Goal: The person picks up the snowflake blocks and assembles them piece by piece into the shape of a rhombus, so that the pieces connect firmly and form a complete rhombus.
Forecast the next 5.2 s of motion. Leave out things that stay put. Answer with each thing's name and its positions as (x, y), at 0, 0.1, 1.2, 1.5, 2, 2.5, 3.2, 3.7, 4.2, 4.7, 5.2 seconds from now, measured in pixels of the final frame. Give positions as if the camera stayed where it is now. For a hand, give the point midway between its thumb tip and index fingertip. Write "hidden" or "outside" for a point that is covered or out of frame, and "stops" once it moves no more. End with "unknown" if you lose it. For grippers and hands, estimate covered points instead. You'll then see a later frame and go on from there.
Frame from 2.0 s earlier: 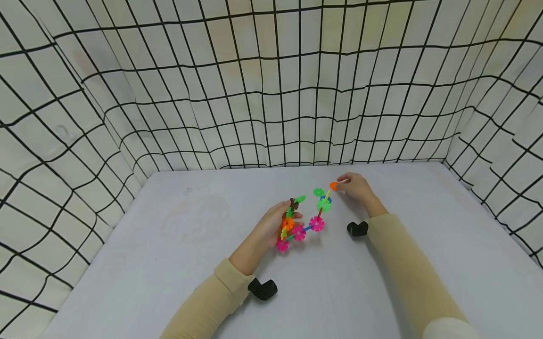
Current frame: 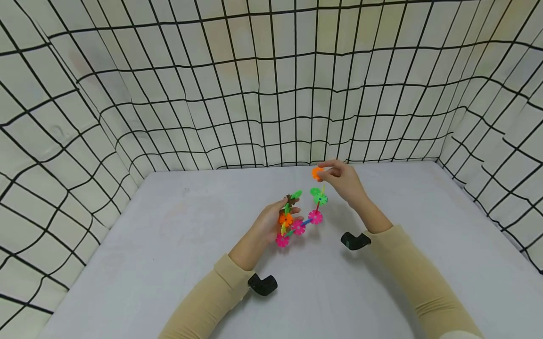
multicolored snowflake block assembly: (298, 221) (298, 221) (298, 219) (299, 222) (300, 223) (298, 225) (292, 221) (284, 218) (282, 217) stops
orange snowflake block: (318, 173) (316, 175) (304, 187) (303, 188) (301, 189) (301, 190) (292, 186) (281, 183) (279, 183) stops
left hand: (283, 199) (283, 199) (282, 197) (284, 197) (284, 198) (284, 199) (275, 194) (266, 192) (264, 192) stops
right hand: (308, 170) (306, 171) (293, 183) (292, 184) (291, 186) (291, 187) (297, 177) (313, 180) (313, 192) (312, 198) (312, 198)

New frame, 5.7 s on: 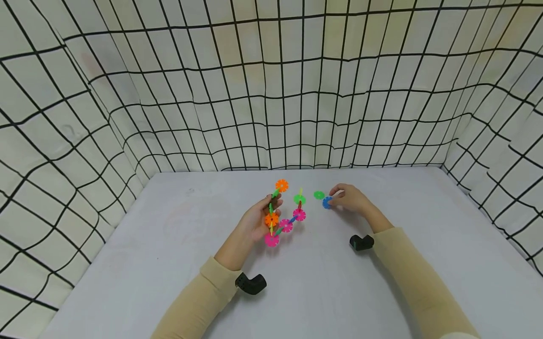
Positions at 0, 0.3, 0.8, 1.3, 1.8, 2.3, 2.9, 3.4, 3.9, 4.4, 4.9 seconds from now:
multicolored snowflake block assembly: (284, 219) (285, 221) (290, 223) (292, 225) (294, 226) (292, 233) (292, 234) (294, 236) (298, 237) (295, 234) (290, 232)
orange snowflake block: (282, 186) (284, 187) (291, 189) (293, 191) (297, 193) (294, 199) (293, 200) (294, 202) (298, 203) (295, 200) (287, 198)
blue snowflake block: (327, 202) (328, 193) (318, 182) (308, 182) (306, 183) (301, 191) (299, 191) (301, 193) (303, 195) (302, 190) (292, 189)
left hand: (266, 195) (268, 195) (273, 197) (276, 199) (278, 200) (278, 200) (279, 199) (283, 200) (286, 200) (283, 198) (274, 195)
right hand: (318, 198) (319, 190) (308, 181) (299, 179) (298, 180) (294, 187) (292, 188) (293, 190) (296, 191) (296, 185) (304, 185)

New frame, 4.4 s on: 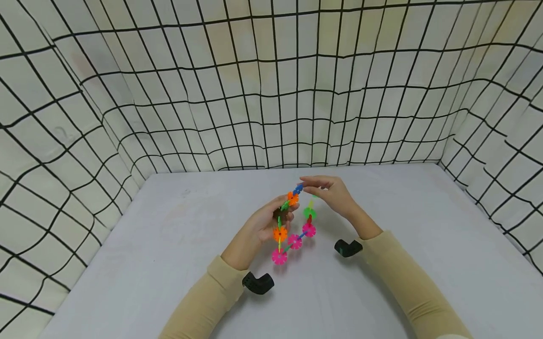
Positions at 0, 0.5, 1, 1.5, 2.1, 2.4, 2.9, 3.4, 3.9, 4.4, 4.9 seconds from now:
green snowflake block: (316, 194) (316, 194) (316, 193) (316, 193) (317, 192) (316, 188) (310, 180) (304, 180) (301, 180) stops
right hand: (292, 184) (301, 184) (308, 192) (307, 193) (307, 192) (306, 187) (301, 179) (294, 178) (291, 179) stops

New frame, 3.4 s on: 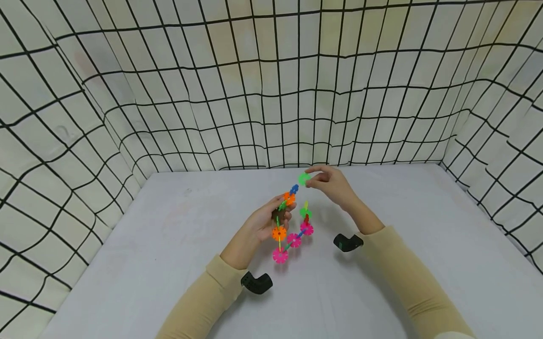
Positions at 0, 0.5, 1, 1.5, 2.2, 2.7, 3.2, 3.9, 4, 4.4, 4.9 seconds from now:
green snowflake block: (305, 180) (302, 180) (301, 181) (298, 182) (299, 184) (297, 183) (294, 180) (292, 179) (290, 179) (290, 181) (290, 184)
right hand: (295, 178) (292, 179) (291, 180) (289, 180) (289, 183) (289, 180) (294, 193) (289, 197) stops

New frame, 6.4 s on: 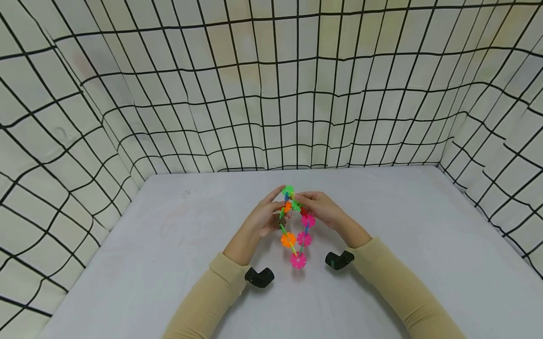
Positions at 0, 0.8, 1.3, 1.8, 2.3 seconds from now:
multicolored snowflake block assembly: (295, 228) (297, 231) (292, 224) (289, 220) (293, 207)
orange snowflake block: (287, 207) (287, 210) (283, 205) (280, 201) (287, 189)
blue snowflake block: (287, 198) (287, 201) (283, 194) (280, 191) (289, 181)
green snowflake block: (288, 191) (289, 193) (285, 188) (282, 184) (292, 175)
left hand: (275, 193) (276, 196) (271, 190) (267, 192) (266, 199)
right hand: (284, 198) (284, 200) (290, 204) (292, 208) (297, 199)

